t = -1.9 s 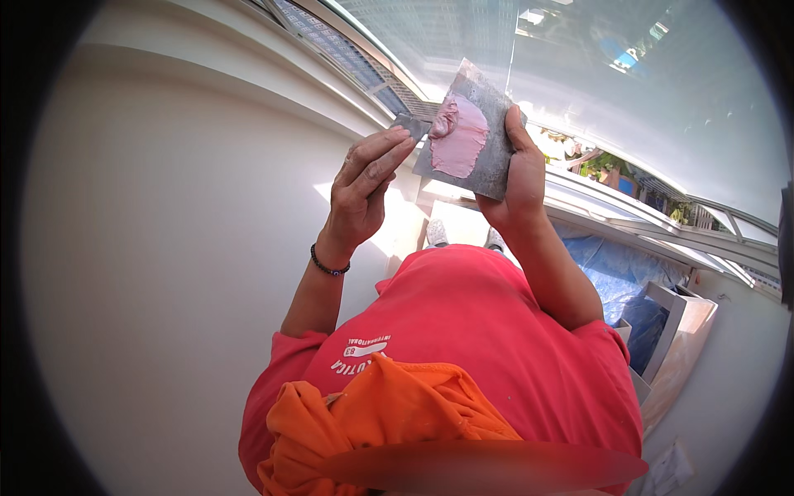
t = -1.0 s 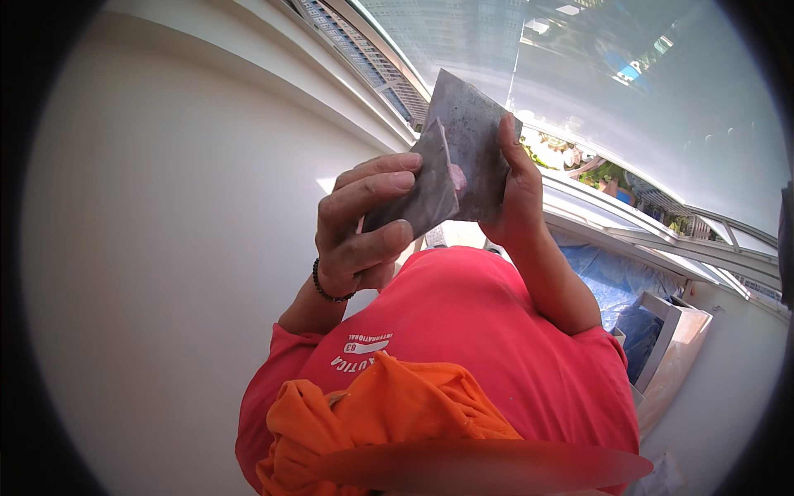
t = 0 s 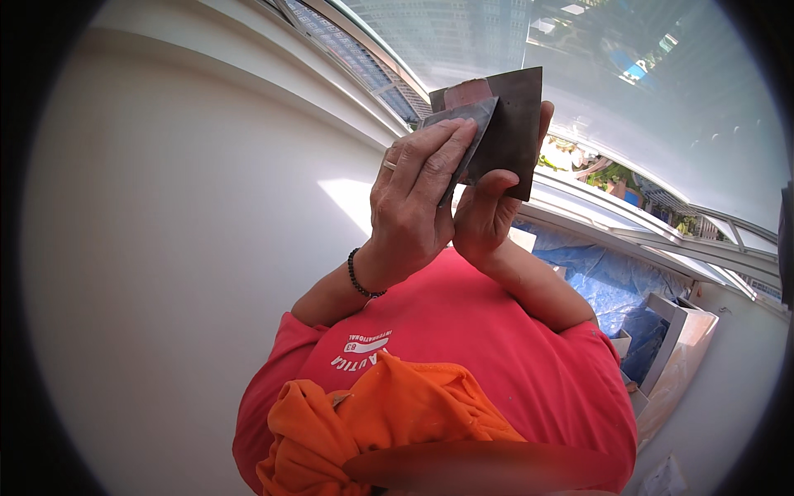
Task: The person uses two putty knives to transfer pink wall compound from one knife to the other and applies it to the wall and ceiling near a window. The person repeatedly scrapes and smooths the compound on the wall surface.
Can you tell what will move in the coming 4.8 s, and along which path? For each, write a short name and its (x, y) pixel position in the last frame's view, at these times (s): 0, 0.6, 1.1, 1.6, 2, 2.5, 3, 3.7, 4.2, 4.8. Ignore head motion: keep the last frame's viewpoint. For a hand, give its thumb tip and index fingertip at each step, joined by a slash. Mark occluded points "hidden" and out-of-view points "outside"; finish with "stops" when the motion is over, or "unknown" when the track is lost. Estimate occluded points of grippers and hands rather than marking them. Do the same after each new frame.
metal putty knife: (462, 136) (435, 115) (427, 135) (377, 152) (353, 117) (412, 156) (342, 134) (377, 144) (379, 155) (330, 127)
metal putty knife: (499, 126) (473, 116) (469, 130) (489, 103) (427, 187) (469, 146) (452, 136) (470, 128) (470, 125) (446, 138)
left hand: (447, 162)/(462, 127) (425, 151)/(430, 106) (410, 175)/(427, 153) (342, 138)/(357, 130) (335, 133)/(335, 104) (408, 196)/(429, 181) (302, 181)/(287, 119) (359, 164)/(374, 115) (371, 161)/(387, 124) (291, 137)/(310, 118)
right hand: (506, 181)/(539, 109) (500, 158)/(512, 87) (511, 104)/(471, 89) (552, 97)/(520, 62) (457, 146)/(423, 119) (506, 112)/(465, 113) (490, 118)/(476, 110) (500, 118)/(501, 105) (492, 111)/(499, 96) (470, 110)/(442, 107)

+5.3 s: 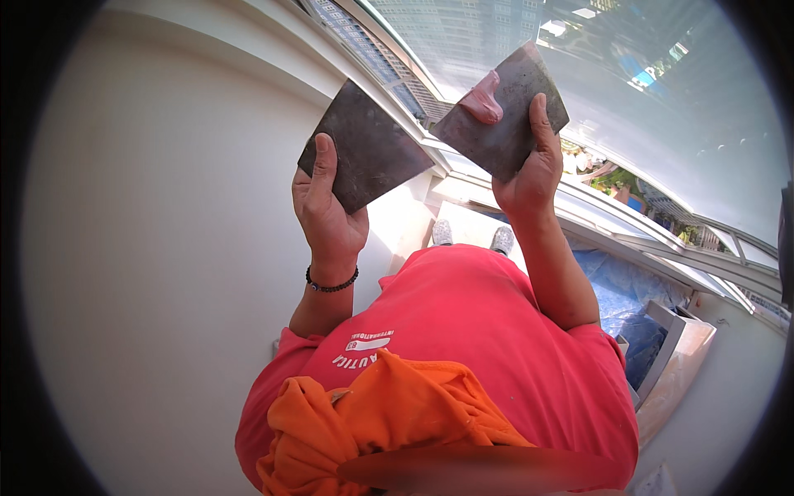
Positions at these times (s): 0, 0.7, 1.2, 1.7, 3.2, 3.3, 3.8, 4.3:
metal putty knife: (363, 146) (303, 119) (383, 142) (351, 84) (416, 171) (402, 161) (404, 143) (458, 202)
metal putty knife: (502, 114) (473, 156) (501, 139) (456, 181) (488, 157) (503, 139) (483, 136) (492, 136)
left hand: (318, 141)/(340, 135) (244, 134)/(262, 91) (340, 127)/(359, 116) (296, 86)/(317, 67) (403, 132)/(418, 133) (387, 131)/(396, 131) (391, 129)/(386, 118) (460, 253)/(471, 239)
right hand: (548, 99)/(523, 85) (463, 178)/(449, 147) (468, 190)/(447, 193) (455, 218)/(435, 216) (505, 120)/(474, 123) (536, 110)/(506, 105) (507, 133)/(468, 121) (521, 120)/(477, 119)

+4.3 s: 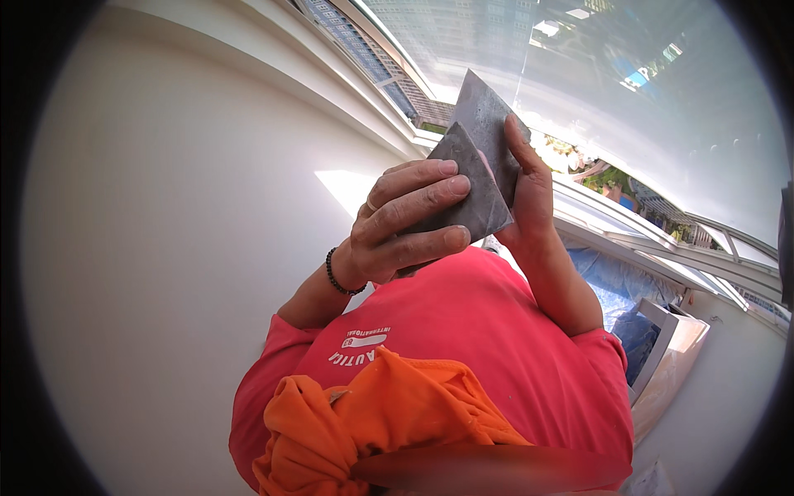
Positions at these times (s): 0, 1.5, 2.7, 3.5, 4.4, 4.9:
metal putty knife: (457, 198) (73, 110) hidden hidden hidden hidden
metal putty knife: (489, 134) (618, 131) hidden hidden hidden hidden
left hand: (458, 249)/(470, 235) (85, 118)/(79, 101) unknown
right hand: (518, 118)/(474, 117) (663, 130)/(643, 115) (711, 325)/(708, 268) (710, 337)/(713, 271) unknown

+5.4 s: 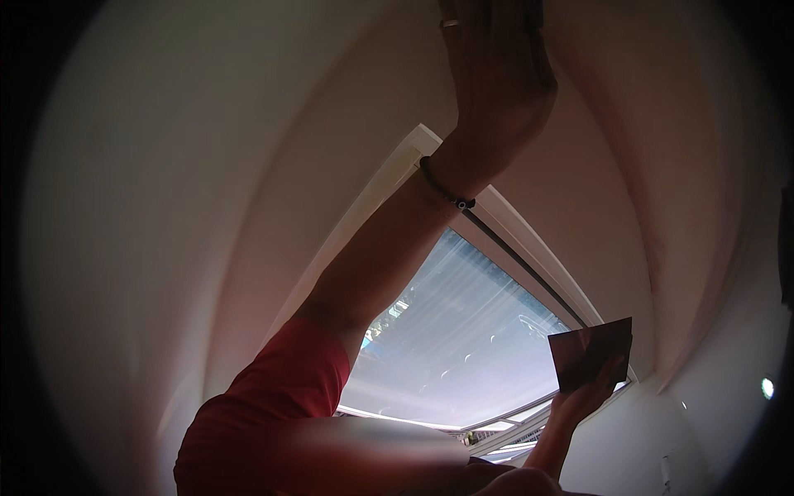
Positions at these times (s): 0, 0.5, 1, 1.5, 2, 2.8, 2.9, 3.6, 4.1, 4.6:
metal putty knife: (533, 22) outside (560, 75) (515, 165) (424, 400) (396, 367) (400, 367) (454, 192) hidden hidden
metal putty knife: (592, 355) (585, 421) (565, 434) (480, 397) (421, 385) (423, 355) (426, 351) (411, 351) (387, 376) (388, 375)
left hand: (520, 17)/outside outside outside (500, 194)/(513, 133) (411, 421)/(448, 406) (382, 383)/(405, 366) (383, 380)/(411, 362) (461, 217)/(451, 172) outside unknown
right hand: (620, 357)/(612, 346) (610, 424)/(604, 416) (585, 437)/(577, 430) (495, 401)/(492, 392) (427, 392)/(418, 379) (437, 349)/(426, 336) (437, 348)/(429, 336) (433, 347)/(415, 342) (408, 367)/(388, 366) (410, 366)/(390, 365)

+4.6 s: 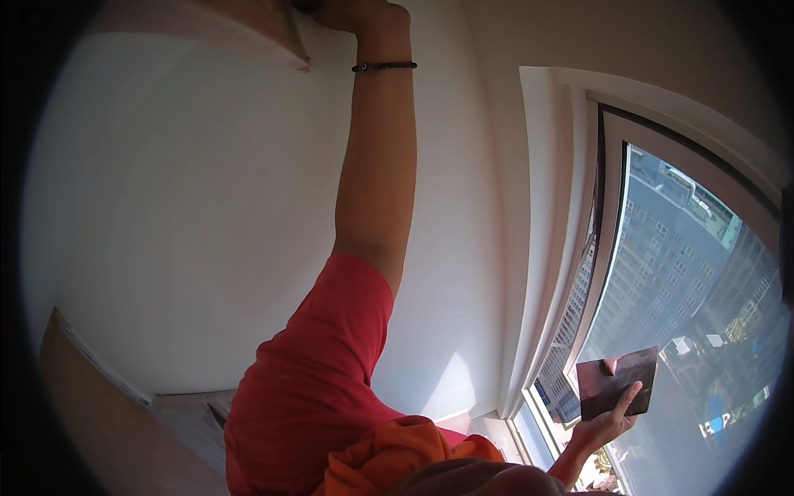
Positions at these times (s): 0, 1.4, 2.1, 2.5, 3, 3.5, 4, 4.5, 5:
metal putty knife: (304, 5) hidden (565, 379) (521, 318) (538, 374) (389, 27) (416, 48) (444, 74) (472, 102)
metal putty knife: (617, 383) (622, 392) (584, 366) (601, 367) (599, 369) (610, 366) (605, 376) stops
left hand: outside outside (537, 402)/(574, 392) (498, 332)/(536, 339) (513, 385)/(542, 393) (404, 26)/(404, 16) outside outside (466, 121)/(471, 103)
right hand: (641, 384)/(633, 378) (646, 392)/(638, 386) (600, 365)/(581, 351) (621, 349)/(608, 342) (622, 347)/(612, 345) (635, 353)/(626, 348) (630, 364)/(622, 360) (633, 365)/(620, 355) (634, 364)/(620, 351)

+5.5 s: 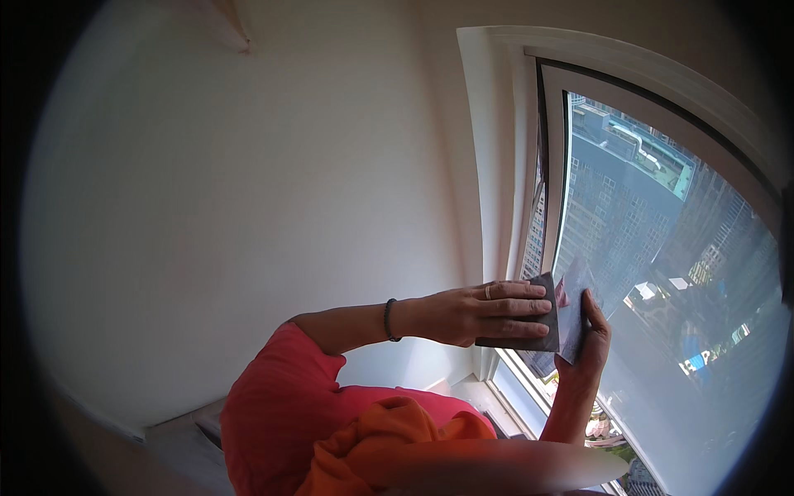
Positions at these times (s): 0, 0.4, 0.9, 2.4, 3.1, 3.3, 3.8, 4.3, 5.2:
metal putty knife: (524, 315) (510, 283) (370, 35) (514, 285) (523, 305) (526, 309) (549, 348) (509, 254) (502, 273)
metal putty knife: (572, 310) (576, 302) (577, 305) (539, 299) (611, 315) (595, 315) (588, 318) (575, 318) (613, 313)
left hand: (504, 335)/(546, 335) (486, 303)/(524, 304) (372, 38)/(387, 28) (488, 310)/(512, 274) (515, 283)/(524, 286) (523, 283)/(531, 284) (518, 383)/(542, 380) (476, 266)/(475, 217) (489, 262)/(501, 258)
right hand: (589, 292)/(570, 281) (597, 279)/(589, 279) (603, 286)/(597, 284) (571, 285)/(550, 280) (649, 321)/(638, 299) (624, 314)/(606, 288) (610, 320)/(582, 307) (615, 323)/(598, 300) (647, 317)/(642, 310)

